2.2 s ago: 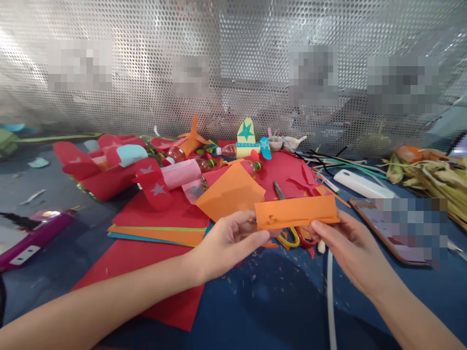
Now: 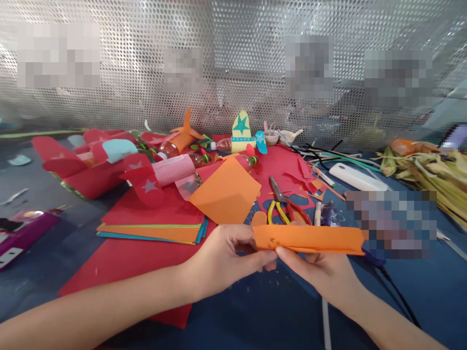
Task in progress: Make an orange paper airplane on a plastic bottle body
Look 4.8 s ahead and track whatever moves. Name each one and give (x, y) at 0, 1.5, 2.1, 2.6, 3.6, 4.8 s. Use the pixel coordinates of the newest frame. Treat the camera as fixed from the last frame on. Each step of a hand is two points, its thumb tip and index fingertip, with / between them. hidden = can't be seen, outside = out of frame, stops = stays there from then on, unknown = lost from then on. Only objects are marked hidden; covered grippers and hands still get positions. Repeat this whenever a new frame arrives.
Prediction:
folded orange paper strip: (309, 239) (278, 221) (277, 218) (277, 217) (262, 208) (260, 228)
left hand: (276, 256)/(276, 260) (271, 245)/(265, 248) (272, 242)/(266, 247) (273, 242)/(268, 250) (255, 221)/(247, 205) (252, 213)/(249, 214)
right hand: (278, 248)/(275, 247) (301, 225)/(298, 225) (294, 229)/(292, 230) (306, 212)/(312, 234) (291, 218)/(286, 211) (277, 233)/(278, 232)

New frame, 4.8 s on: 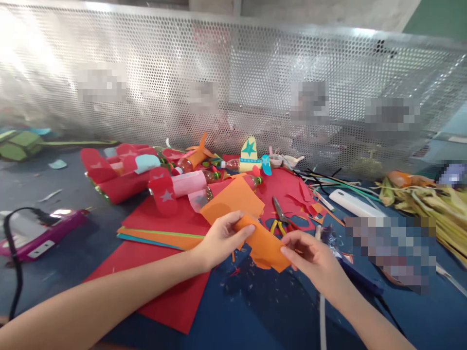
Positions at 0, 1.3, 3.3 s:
yellow and red scissors: (282, 218) (284, 222) (324, 321)
left hand: (258, 226)/(255, 228) (257, 224)/(257, 225) (251, 211)/(255, 208)
right hand: (279, 247)/(281, 248) (285, 234)/(296, 238) (325, 328)/(307, 336)

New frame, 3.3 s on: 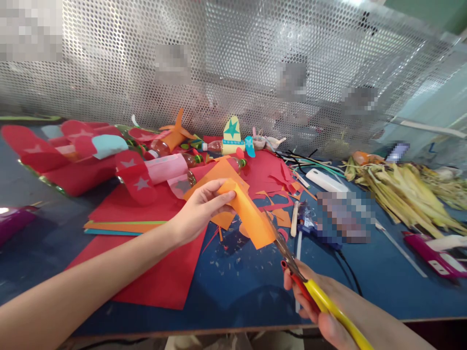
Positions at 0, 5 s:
folded orange paper strip: (250, 214) (252, 228)
left hand: (237, 195)/(240, 192) (250, 216)/(245, 190)
right hand: (301, 285)/(286, 292) (296, 297)/(284, 276)

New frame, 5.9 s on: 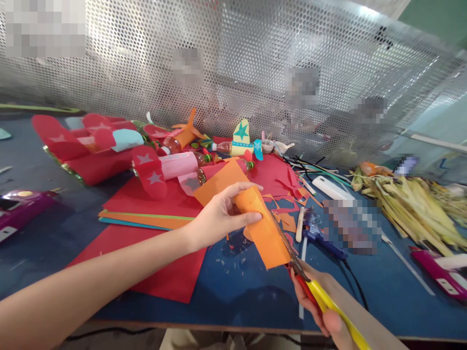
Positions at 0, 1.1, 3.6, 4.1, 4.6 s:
folded orange paper strip: (263, 228) (263, 228) (268, 244) stops
left hand: (262, 218)/(259, 192) (261, 217)/(259, 191) (264, 213)/(248, 220) stops
right hand: (334, 310)/(279, 283) (336, 309)/(282, 288) (321, 315)/(266, 260) (323, 317)/(281, 297) (319, 313)/(282, 300)

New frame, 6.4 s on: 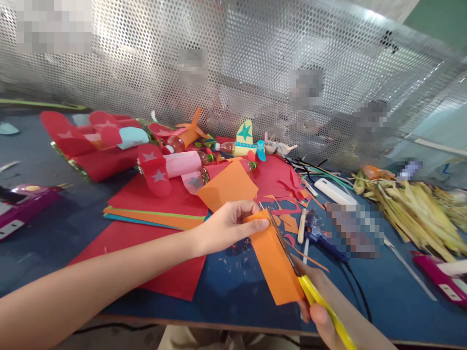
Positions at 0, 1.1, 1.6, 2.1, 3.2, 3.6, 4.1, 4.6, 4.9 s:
folded orange paper strip: (275, 259) (270, 249) (261, 238) (261, 223) (309, 261) (314, 275) (295, 296) (300, 292) (321, 296)
yellow and red scissors: (299, 275) hidden (289, 203) (282, 202) stops
small orange paper scrap: hidden hidden hidden hidden (269, 236) (267, 237) (272, 250) (272, 240) (273, 239)
left hand: (276, 222)/(257, 231) (272, 217)/(259, 227) (263, 209)/(258, 218) (253, 198)/(257, 202) (259, 225)/(266, 227) (265, 247)/(273, 231) (269, 257)/(282, 247) (272, 260)/(276, 264) (274, 263)/(278, 259)

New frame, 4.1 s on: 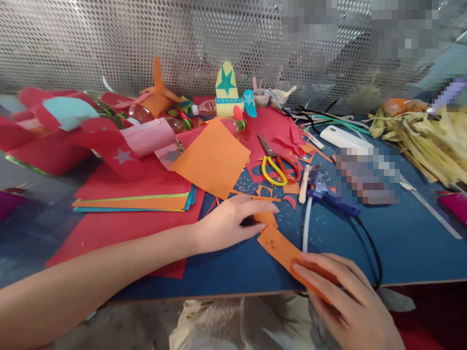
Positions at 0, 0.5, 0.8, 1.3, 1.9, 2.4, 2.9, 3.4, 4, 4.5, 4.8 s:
folded orange paper strip: (292, 261) (297, 256) (321, 258) (303, 246) (294, 230) (271, 240) (272, 241) (273, 240) (276, 242) (279, 239) (279, 239)
cream white pen: (304, 184) (304, 184) (304, 184) (304, 184) (304, 184) (304, 184) (304, 184) (304, 184) (303, 182) (303, 176) (321, 133)
blue hot glue gun: (331, 199) (331, 199) (331, 199) (331, 199) (331, 199) (331, 199) (332, 196) (331, 190) (329, 188) (327, 187) (326, 185)
small orange paper scrap: (266, 218) (265, 207) (266, 205) (263, 204) (255, 186) (248, 185) stops
thin orange paper offcut: (255, 196) (255, 196) (255, 196) (255, 196) (245, 184) (239, 177) stops
left hand: (262, 225)/(275, 213) (264, 229)/(270, 231) (266, 232)/(272, 226) (261, 224)/(268, 228) (251, 201)/(254, 205) (250, 202)/(251, 206) (279, 300)/(285, 265) (276, 292)/(283, 261) (275, 296)/(286, 262) (280, 299)/(287, 277) (256, 250)/(272, 238)
right hand: (316, 278)/(296, 266) (316, 274)/(299, 262) (336, 271)/(331, 253) (311, 254)/(308, 249) (310, 252)/(301, 243) (292, 252)/(283, 245) (333, 202)/(333, 190) (334, 196)/(324, 184) (297, 181)/(305, 193) (303, 184)/(309, 195) (330, 156)/(329, 152)

